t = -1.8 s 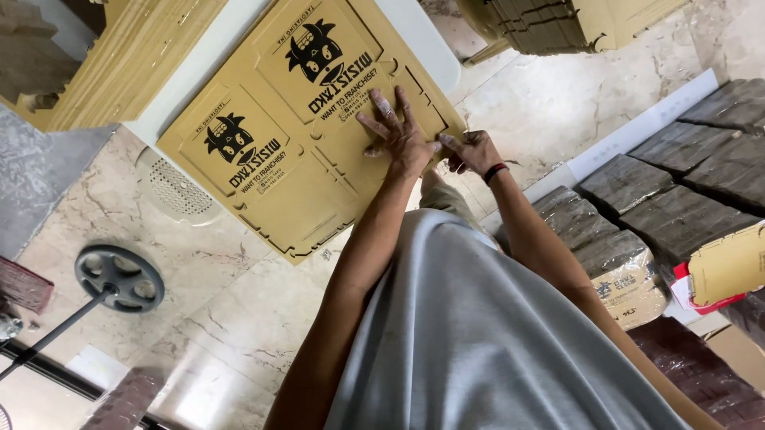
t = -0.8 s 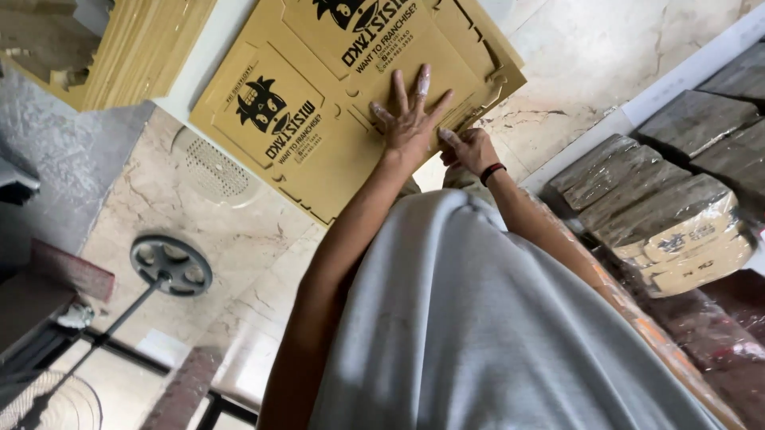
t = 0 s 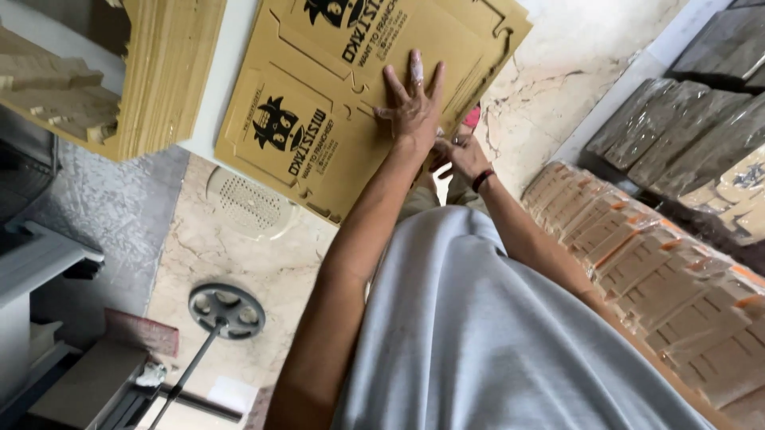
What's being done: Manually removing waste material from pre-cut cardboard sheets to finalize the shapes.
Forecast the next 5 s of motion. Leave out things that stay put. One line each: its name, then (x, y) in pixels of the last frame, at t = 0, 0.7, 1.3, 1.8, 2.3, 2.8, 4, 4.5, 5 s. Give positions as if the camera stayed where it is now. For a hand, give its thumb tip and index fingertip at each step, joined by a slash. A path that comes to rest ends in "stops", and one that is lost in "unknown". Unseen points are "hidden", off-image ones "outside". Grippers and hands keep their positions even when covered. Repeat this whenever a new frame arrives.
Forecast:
printed cardboard box blank: (394, 42) (391, 54) (385, 46) (387, 36) (387, 27) (375, 19) outside outside outside
cardboard waste frame: (356, 93) (354, 100) (352, 94) (354, 93) (353, 97) (367, 86) (350, 109) (362, 91) (362, 66)
left hand: (424, 121)/(441, 62) (412, 120)/(445, 71) (414, 118)/(447, 64) (402, 104)/(448, 62) (498, 86)/(483, 50) (496, 112)/(496, 120) (451, 169)/(435, 179) (537, 29)/(510, 31) outside
right hand: (432, 136)/(430, 155) (429, 135)/(433, 136) (430, 128)/(447, 137) (433, 133)/(437, 154) (520, 22)/(513, 30) (492, 60)/(494, 66) outside unknown

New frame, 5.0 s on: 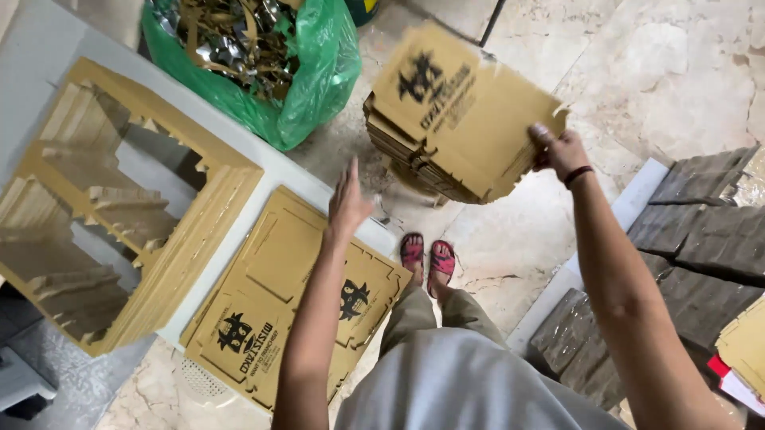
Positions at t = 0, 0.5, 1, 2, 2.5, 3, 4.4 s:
printed cardboard box blank: (466, 113) (459, 127) (459, 131) (430, 121) (474, 129) (474, 129) hidden
left hand: (376, 197)/(355, 158) (371, 119)/(381, 75) (371, 115)/(379, 68) (432, 237)/(428, 241) (487, 378)/(485, 365) outside outside
right hand: (537, 124)/(539, 134) (522, 123)/(535, 101) (528, 107)/(527, 102) (535, 142)/(524, 159) outside outside outside

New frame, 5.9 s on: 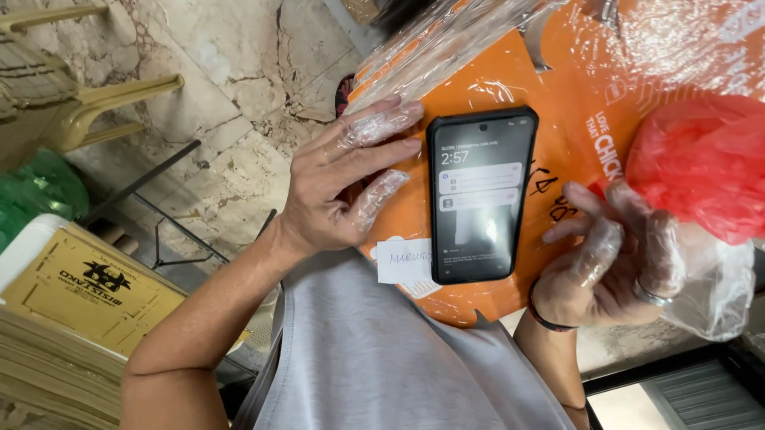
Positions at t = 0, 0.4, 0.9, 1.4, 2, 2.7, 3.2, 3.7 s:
left hand: (400, 170)/(419, 144) (398, 171)/(415, 142) (396, 167)/(413, 142) (397, 167)/(415, 143) (394, 168)/(413, 146) (391, 174)/(409, 153) (377, 176)/(388, 156) (342, 214)/(359, 173)
right hand: (617, 230)/(669, 223) (614, 236)/(664, 224) (614, 238)/(673, 229) (619, 238)/(672, 225) (617, 233)/(663, 222) (611, 232)/(659, 223) (595, 261)/(630, 254) (572, 282)/(602, 279)

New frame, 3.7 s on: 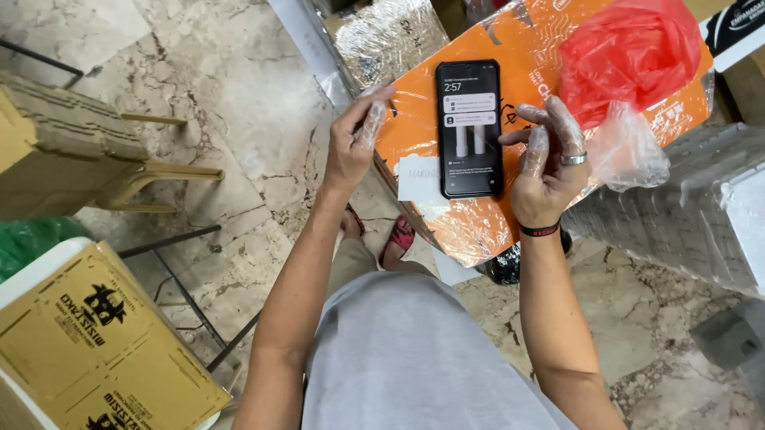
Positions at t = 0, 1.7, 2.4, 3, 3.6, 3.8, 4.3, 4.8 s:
cardboard waste frame: (102, 356) (102, 356) (102, 356) (134, 352) (113, 359) (109, 363) (122, 364) (122, 359)
printed cardboard box blank: (126, 412) (126, 412) (126, 412) (126, 412) outside outside outside (119, 418)
left hand: (380, 109)/(393, 88) (360, 115)/(384, 92) (256, 340)/(255, 326) (197, 348)/(170, 351) (196, 356)/(177, 350) (166, 365)/(165, 359) (171, 342)/(136, 379) (158, 332)/(164, 321)
right hand: (539, 133)/(552, 105) (539, 125)/(568, 94) unknown

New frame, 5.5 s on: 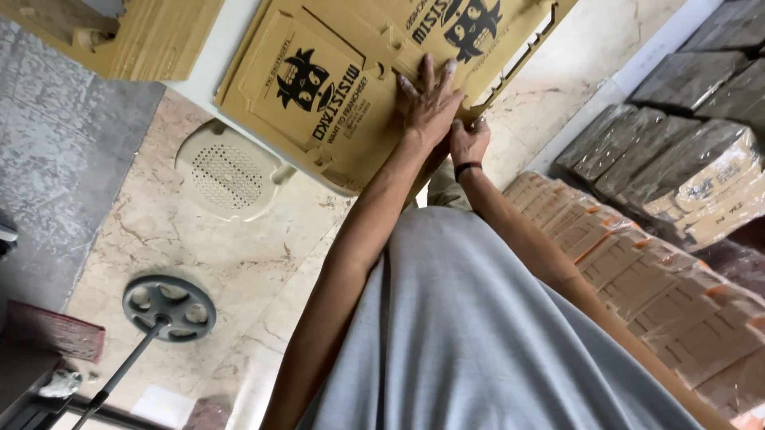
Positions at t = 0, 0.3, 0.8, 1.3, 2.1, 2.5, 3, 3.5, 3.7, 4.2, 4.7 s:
cardboard waste frame: (385, 66) (396, 62) (431, 57) (429, 51) (397, 64) (367, 105) (370, 98) (441, 95) (493, 127) (423, 153) (394, 148)
left hand: (439, 94)/(460, 92) (421, 117)/(429, 76) (436, 135)/(401, 87) (431, 135)/(402, 85) (431, 183)/(421, 183) (389, 174)/(370, 161) (333, 171)/(304, 147) (424, 189)/(412, 180) (411, 202)/(390, 173) (401, 180)/(396, 168) (398, 204)/(403, 200)
right hand: (458, 120)/(460, 114) (458, 136)/(459, 126) (447, 119)/(451, 136) (445, 123)/(447, 137) (447, 118)/(452, 130) (451, 122)/(463, 139) (466, 120)/(445, 120) (462, 115)/(453, 101) (460, 113)/(449, 98) (444, 102)/(436, 88) (459, 115)/(454, 102)

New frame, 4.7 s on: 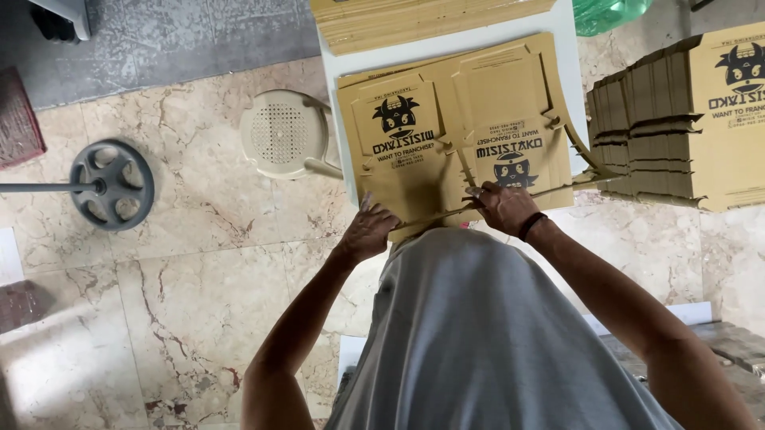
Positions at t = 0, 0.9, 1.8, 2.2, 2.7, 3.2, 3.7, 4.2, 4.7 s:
cardboard waste frame: (452, 141) (464, 149) (511, 42) (498, 82) (464, 113) (459, 156) (460, 159) (459, 166) (463, 166)
left hand: (390, 227)/(397, 227) (383, 204)/(373, 209) (310, 57)/(313, 67) (329, 76)/(320, 84) (370, 203)/(372, 208) (409, 245)/(398, 222) (369, 181)/(372, 147) (447, 242)/(439, 231) (446, 237)/(444, 230)
right hand: (474, 204)/(477, 197) (574, 179)/(580, 175) unknown

